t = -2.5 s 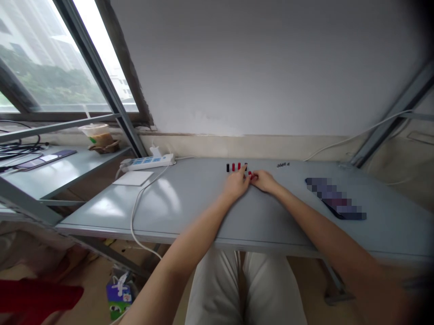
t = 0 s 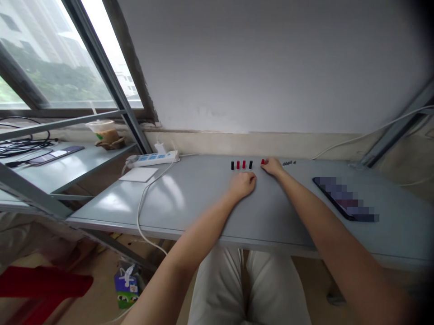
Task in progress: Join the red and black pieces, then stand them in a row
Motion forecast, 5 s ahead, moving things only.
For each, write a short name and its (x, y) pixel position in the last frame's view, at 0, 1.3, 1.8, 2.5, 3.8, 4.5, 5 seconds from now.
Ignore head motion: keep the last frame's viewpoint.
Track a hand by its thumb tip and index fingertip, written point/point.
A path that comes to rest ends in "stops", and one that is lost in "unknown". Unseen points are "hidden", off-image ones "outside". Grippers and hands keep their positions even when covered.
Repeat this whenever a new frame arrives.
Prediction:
small black piece: (251, 164) (251, 164) (251, 168) (258, 174) (257, 173) (261, 173) (265, 167)
left hand: (254, 179)/(256, 181) (248, 176)/(248, 178) (250, 174)/(248, 167) (252, 173)/(252, 178) (253, 175)/(253, 174) (254, 175)/(253, 172) (252, 176)/(251, 178)
right hand: (262, 166)/(263, 167) (252, 172)/(253, 171) (250, 173)/(251, 175) (260, 176)/(260, 175) (259, 175)/(256, 174) (259, 177)/(261, 178) (264, 170)/(266, 171)

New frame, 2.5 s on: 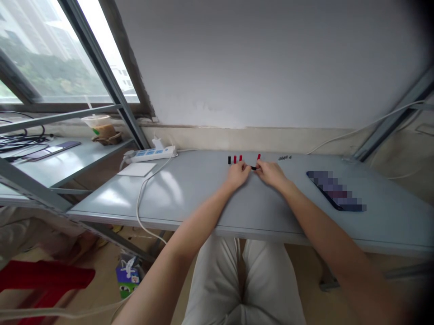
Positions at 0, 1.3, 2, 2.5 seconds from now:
small black piece: (253, 168) (252, 167) (256, 167) (261, 162)

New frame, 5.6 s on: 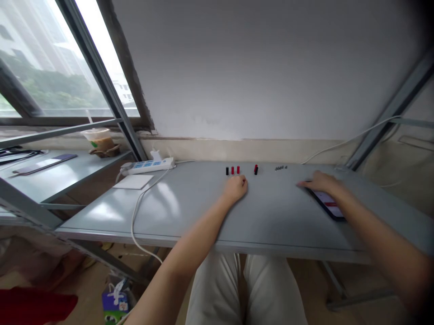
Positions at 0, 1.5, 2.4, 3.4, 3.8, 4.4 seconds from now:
small red piece: (238, 170) (246, 175) (246, 176) (247, 177) (253, 176) (257, 172)
left hand: (246, 182)/(246, 183) (241, 175)/(244, 172) (241, 173)/(243, 176) (246, 180)/(246, 177) (251, 176)/(251, 176) (256, 176)/(256, 175)
right hand: (297, 181)/(312, 177) (253, 174)/(253, 178) (251, 178)/(250, 178) unknown

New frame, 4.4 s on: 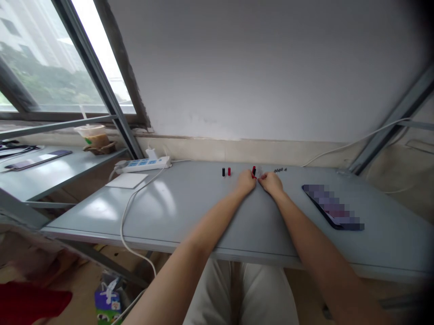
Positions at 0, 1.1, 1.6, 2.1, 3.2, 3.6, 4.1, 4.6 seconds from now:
small red piece: (229, 172) (229, 172) (229, 172) hidden (242, 178) (244, 181) (246, 181) (253, 177)
left hand: (254, 179)/(254, 178) (256, 178)/(251, 178) (235, 179)/(230, 159) unknown
right hand: (260, 180)/(260, 180) (258, 178)/(260, 179) (259, 179)/(260, 180) (258, 180)/(261, 183) (248, 182)/(248, 181) (250, 184)/(250, 182) (261, 182)/(262, 183) (260, 181)/(261, 183)

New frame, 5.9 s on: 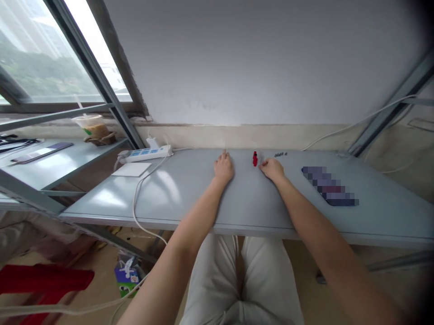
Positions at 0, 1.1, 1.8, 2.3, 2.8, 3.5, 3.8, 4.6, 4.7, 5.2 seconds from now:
small black piece: hidden (243, 159) (241, 157) (252, 164) (254, 164) (250, 167) (249, 165) (246, 162) (245, 162) (242, 158)
left hand: (229, 163)/(230, 154) (239, 161)/(243, 157) (240, 158)/(241, 157) (255, 168)/(252, 168) (254, 168)/(251, 168) (246, 167)/(247, 166) (246, 164)/(245, 165) (243, 160)/(244, 161) (242, 160)/(243, 161) (247, 161)/(245, 165)
right hand: (260, 167)/(262, 167) (249, 160)/(248, 161) (251, 164)/(250, 161) (262, 166)/(263, 167) (260, 169)/(262, 170) (260, 167)/(262, 168) (262, 168)/(260, 167) (257, 168)/(256, 167) (255, 168)/(254, 166) (247, 164)/(247, 163)

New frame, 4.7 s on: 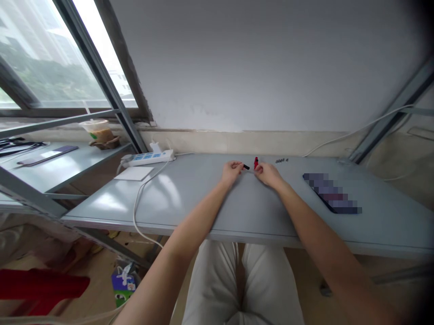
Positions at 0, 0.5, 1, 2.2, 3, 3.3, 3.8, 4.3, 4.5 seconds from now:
small red piece: (257, 168) (252, 168) (250, 169) (256, 168) (256, 167) (251, 170) (246, 168) stops
small black piece: (246, 167) (244, 163) (227, 164) stops
left hand: (244, 166)/(245, 166) (248, 167)/(247, 170) (229, 167)/(227, 167) (246, 175)/(245, 167) (254, 171)/(257, 165) (249, 169)/(249, 170) (243, 168)/(243, 169) stops
right hand: (256, 173)/(255, 171) (248, 169)/(249, 168) (249, 172)/(245, 169) (263, 175)/(267, 174) (260, 173)/(263, 172) (260, 171)/(263, 171) (260, 170)/(261, 170) stops

